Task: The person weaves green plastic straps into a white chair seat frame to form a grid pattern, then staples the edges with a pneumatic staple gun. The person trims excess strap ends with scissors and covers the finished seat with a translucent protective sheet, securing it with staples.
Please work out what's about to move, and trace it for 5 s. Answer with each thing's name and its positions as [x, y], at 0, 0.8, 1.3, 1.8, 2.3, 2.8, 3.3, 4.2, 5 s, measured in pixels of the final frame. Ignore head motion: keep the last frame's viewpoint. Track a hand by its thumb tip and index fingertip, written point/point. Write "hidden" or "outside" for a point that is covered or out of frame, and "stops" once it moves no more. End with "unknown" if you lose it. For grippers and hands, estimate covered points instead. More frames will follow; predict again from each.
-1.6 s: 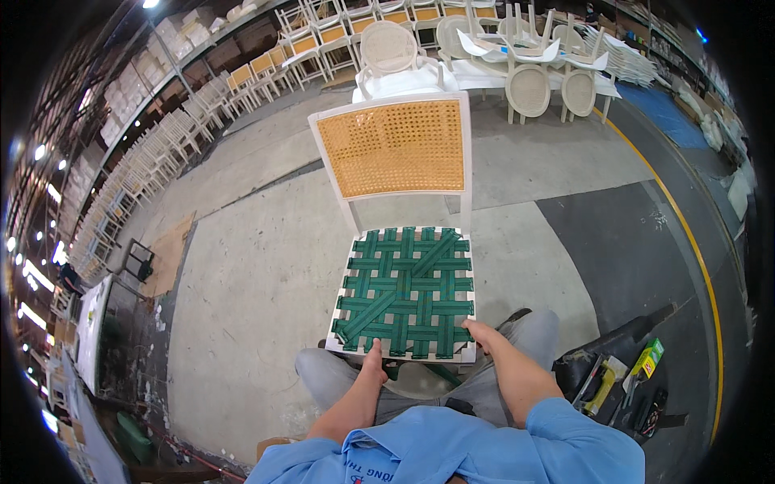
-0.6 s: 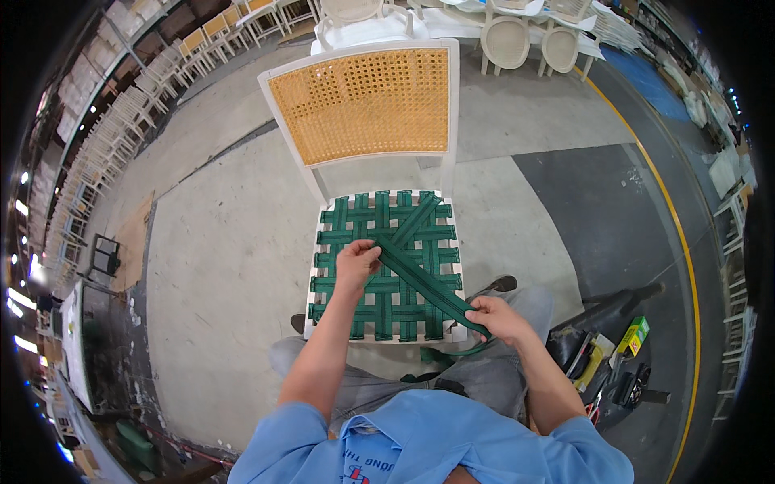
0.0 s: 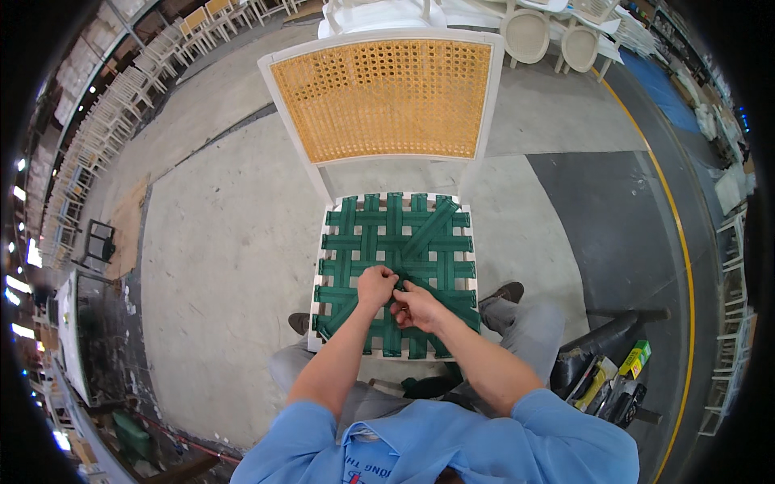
long green webbing strap: [446, 310] [456, 302] [417, 290] [420, 297] [421, 307] [420, 323] [423, 315] [404, 279] [418, 289]
left hand: [396, 273]/[390, 272] [384, 253]/[382, 261] [311, 183]/[312, 189] [324, 228]/[334, 228] [362, 273]/[370, 268] [347, 282]/[349, 282] [367, 286]/[358, 272] [340, 234]/[330, 220] [341, 231]/[334, 215]
right hand: [396, 291]/[391, 293] [407, 257]/[390, 269] [458, 331]/[478, 305] [455, 331]/[464, 297] [379, 266]/[376, 248] [362, 281]/[359, 269] [368, 272]/[364, 267] [346, 210]/[348, 212] [457, 210]/[457, 208]

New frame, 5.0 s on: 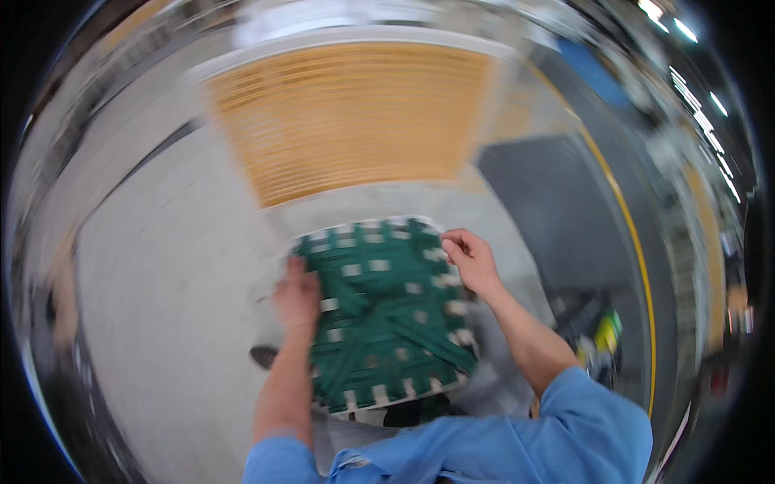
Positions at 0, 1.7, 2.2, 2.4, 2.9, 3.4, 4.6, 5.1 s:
white chair with cane back: [369, 260] [335, 292] [335, 292] [335, 292] [335, 292] [335, 292] [352, 242] [348, 236]
yellow pneumatic staple gun: [586, 351] [313, 242] [308, 243] [304, 246] [308, 249] [321, 240] [576, 350] [585, 358]
left hand: [306, 276]/[294, 258] [307, 269]/[292, 253] [299, 267]/[291, 254] [298, 269]/[291, 256] [297, 268]/[291, 257] [300, 266]/[293, 255] [404, 373]/[411, 382] [383, 354]/[392, 353]
right hand: [441, 242]/[438, 238] [286, 240]/[296, 239] [279, 243]/[293, 246] [277, 246]/[290, 247] [281, 248]/[294, 249] [293, 240]/[305, 237] [589, 332]/[586, 337] [442, 337]/[450, 310]

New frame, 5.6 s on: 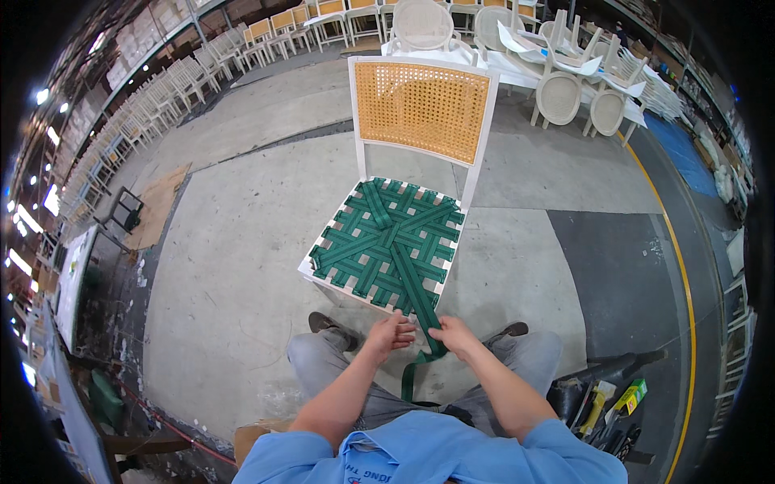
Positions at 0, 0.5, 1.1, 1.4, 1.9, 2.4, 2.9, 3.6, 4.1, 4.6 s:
long green webbing strap: [414, 290] [411, 298] [406, 286] [415, 301] [418, 308] [414, 307] [411, 309] [428, 351] [418, 316] [423, 311]
yellow pneumatic staple gun: [595, 405] [595, 405] [595, 405] [595, 405] [595, 405] [595, 405] [595, 405] [599, 409] [572, 354] [440, 311]
left hand: [403, 307]/[413, 318] [426, 314]/[447, 326] [384, 313]/[397, 322] [381, 289]/[392, 304] [378, 290]/[385, 306] [377, 290]/[386, 303] [428, 330]/[412, 346] [422, 332]/[406, 343] [428, 332]/[415, 345] [433, 332]/[423, 344]
right hand: [432, 328]/[436, 320] [461, 329]/[455, 333] [410, 296]/[408, 308] [426, 322]/[425, 337] [432, 345]/[433, 359] [424, 340]/[427, 351] [417, 339]/[416, 344] [584, 405]/[594, 404] [565, 342]/[569, 336] [423, 302]/[433, 304]

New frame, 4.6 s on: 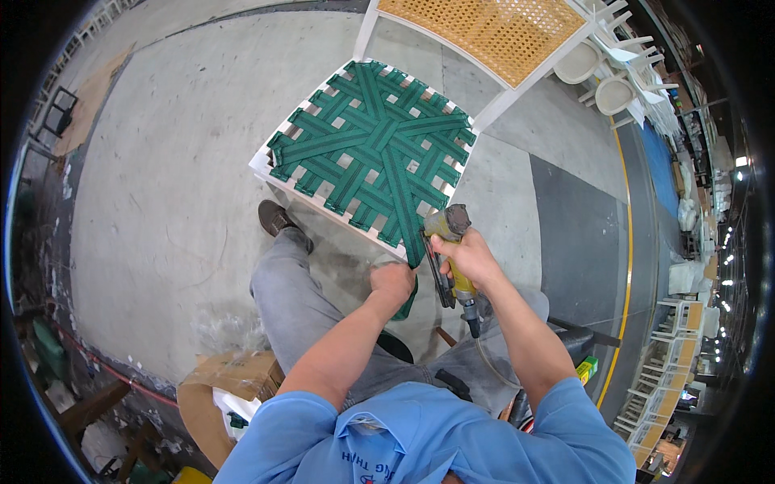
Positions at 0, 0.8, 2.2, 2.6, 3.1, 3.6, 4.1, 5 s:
long green webbing strap: [411, 240] [408, 227] [390, 249] [388, 252] [395, 278] [394, 280] [385, 258] [395, 232]
yellow pneumatic staple gun: [449, 254] [437, 257] [441, 256] [470, 266] [588, 388] [542, 381] stops
red-handled scissors: [535, 425] [535, 425] [535, 425] [535, 425] [535, 425] [535, 425] [536, 437] [446, 239]
left hand: [418, 268]/[402, 278] [416, 271]/[405, 277] [409, 201]/[414, 215] [405, 201]/[412, 214] [406, 243]/[393, 224] [413, 234]/[397, 224] [398, 226]/[402, 233] [406, 205]/[410, 212]
right hand: [432, 239]/[438, 241] [418, 246]/[428, 250] [422, 246]/[431, 253] [457, 250]/[458, 251] [600, 366]/[591, 368] [550, 391]/[546, 397] [524, 433]/[536, 426] [452, 253]/[445, 232]

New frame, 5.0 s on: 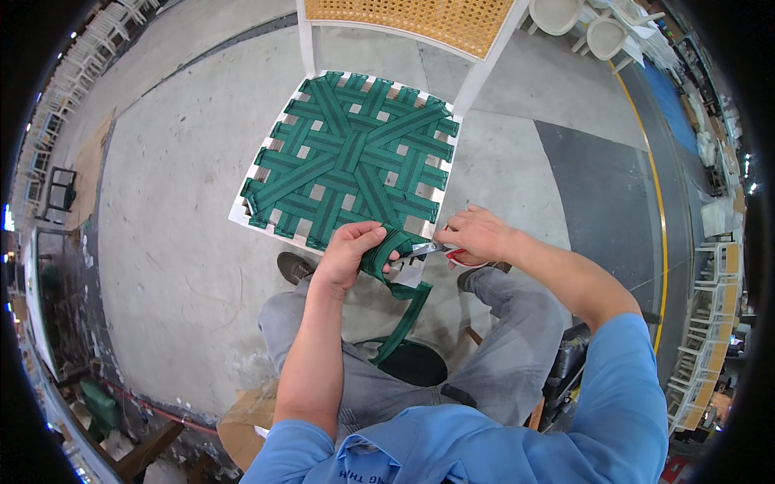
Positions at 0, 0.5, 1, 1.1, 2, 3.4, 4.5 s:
white chair with cane back: [366, 119] [366, 119] [366, 119] [366, 119] [370, 128] [413, 162] [404, 175]
long green webbing strap: [378, 260] [375, 264] [485, 426] [502, 396] [415, 343] stops
red-handled scissors: [443, 250] [440, 253] [620, 380] [612, 417] [573, 415] stops
translucent white sheet: hidden hidden hidden hidden hidden [277, 439] [215, 471]
left hand: [385, 228]/[392, 234] [375, 226]/[385, 228] [454, 406]/[468, 398] [451, 400]/[464, 389] [336, 239]/[348, 236] [270, 446]/[272, 452] [185, 473]/[193, 471]
right hand: [455, 262]/[443, 240] [454, 262]/[445, 242] [607, 376]/[623, 369] [603, 402]/[616, 402] [595, 405]/[607, 398] [407, 245]/[406, 210] [423, 260]/[416, 222]

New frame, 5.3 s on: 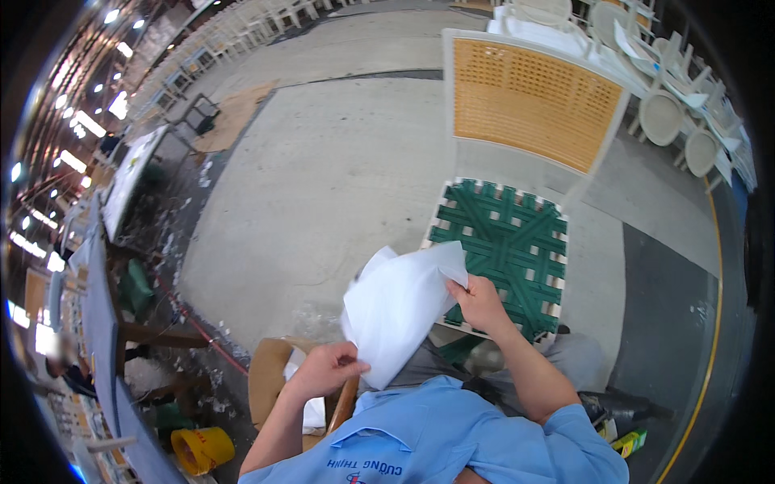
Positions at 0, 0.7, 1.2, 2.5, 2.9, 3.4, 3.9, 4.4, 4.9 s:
yellow pneumatic staple gun: [605, 428] [605, 428] [605, 428] [605, 428] [605, 428] [605, 428] [605, 428] [605, 428] [628, 397]
translucent white sheet: [397, 305] [474, 302] [515, 258] [494, 272] [500, 267] [499, 260] [497, 243] [503, 247] hidden
left hand: [362, 360]/[354, 360] [508, 271]/[510, 270] [486, 228]/[481, 212] [431, 308]/[436, 283] [495, 289]/[501, 266] [491, 278]/[498, 256] [527, 312]/[542, 287] [542, 319]/[552, 292] unknown
right hand: [448, 285]/[445, 282] [524, 314]/[523, 298] [620, 218]/[616, 216] [548, 327]/[553, 321] [548, 325]/[560, 300] [550, 296]/[544, 303] [545, 270]/[542, 275] [620, 410]/[621, 411] [595, 439]/[603, 437]

